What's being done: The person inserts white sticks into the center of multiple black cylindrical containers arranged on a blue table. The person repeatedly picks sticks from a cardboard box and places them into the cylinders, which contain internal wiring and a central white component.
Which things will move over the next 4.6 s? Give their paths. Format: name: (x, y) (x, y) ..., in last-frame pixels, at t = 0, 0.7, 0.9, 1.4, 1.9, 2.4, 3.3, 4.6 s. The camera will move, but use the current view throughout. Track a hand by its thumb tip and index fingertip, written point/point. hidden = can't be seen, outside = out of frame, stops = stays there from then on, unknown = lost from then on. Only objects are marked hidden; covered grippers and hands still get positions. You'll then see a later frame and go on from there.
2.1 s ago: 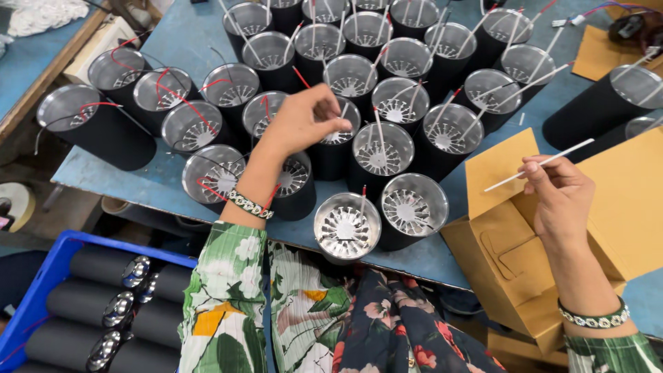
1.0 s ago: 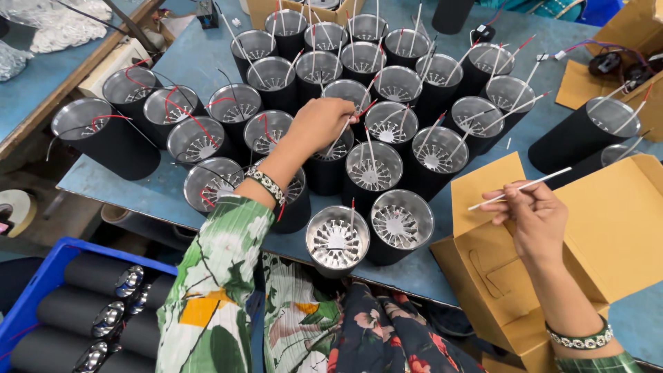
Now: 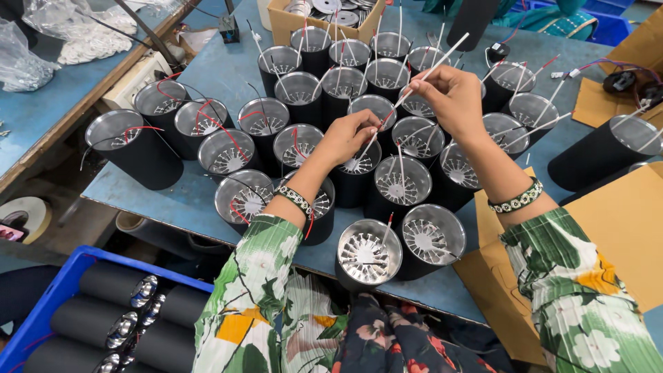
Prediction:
thin white stick (wire sleeve): (432, 68) (434, 69) (433, 71) (431, 69) (424, 74) (393, 103) (372, 110) (365, 114)
left hand: (375, 130)/(378, 127) (375, 131)/(379, 126) (375, 131)/(378, 127) (375, 131)/(378, 127) (375, 131)/(379, 127) (371, 137)/(375, 122) (371, 132)/(366, 124) (363, 136)/(359, 130)
right hand: (414, 83)/(414, 83) (416, 82)/(414, 82) (416, 82)/(415, 84) (414, 81)/(414, 84) (407, 87)/(411, 92) (387, 108)/(391, 103) (373, 127)/(370, 119) (535, 207)/(535, 199)

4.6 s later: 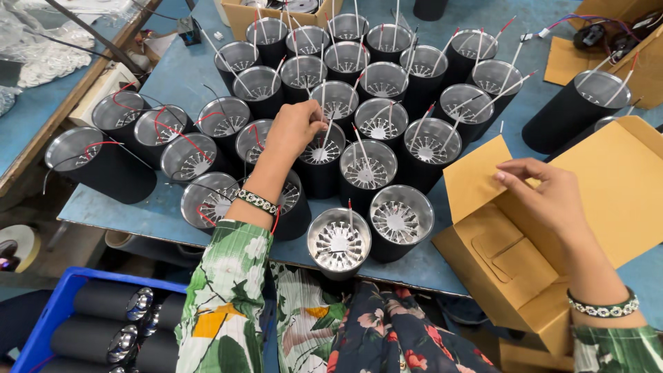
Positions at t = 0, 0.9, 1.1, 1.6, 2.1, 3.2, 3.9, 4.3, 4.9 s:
thin white stick (wire sleeve): (323, 104) (310, 105) (312, 107) (309, 111) (306, 98) (311, 103) (319, 112) (312, 107) (311, 109)
left hand: (326, 127)/(320, 121) (324, 131)/(315, 126) (327, 131)/(316, 123) (318, 126)/(325, 114) (316, 109)/(303, 108) (320, 117)/(308, 114) (328, 124)/(314, 122) (318, 127)/(314, 125) (319, 128)/(317, 128)
right hand: (503, 176)/(503, 168) (497, 187)/(490, 182) stops

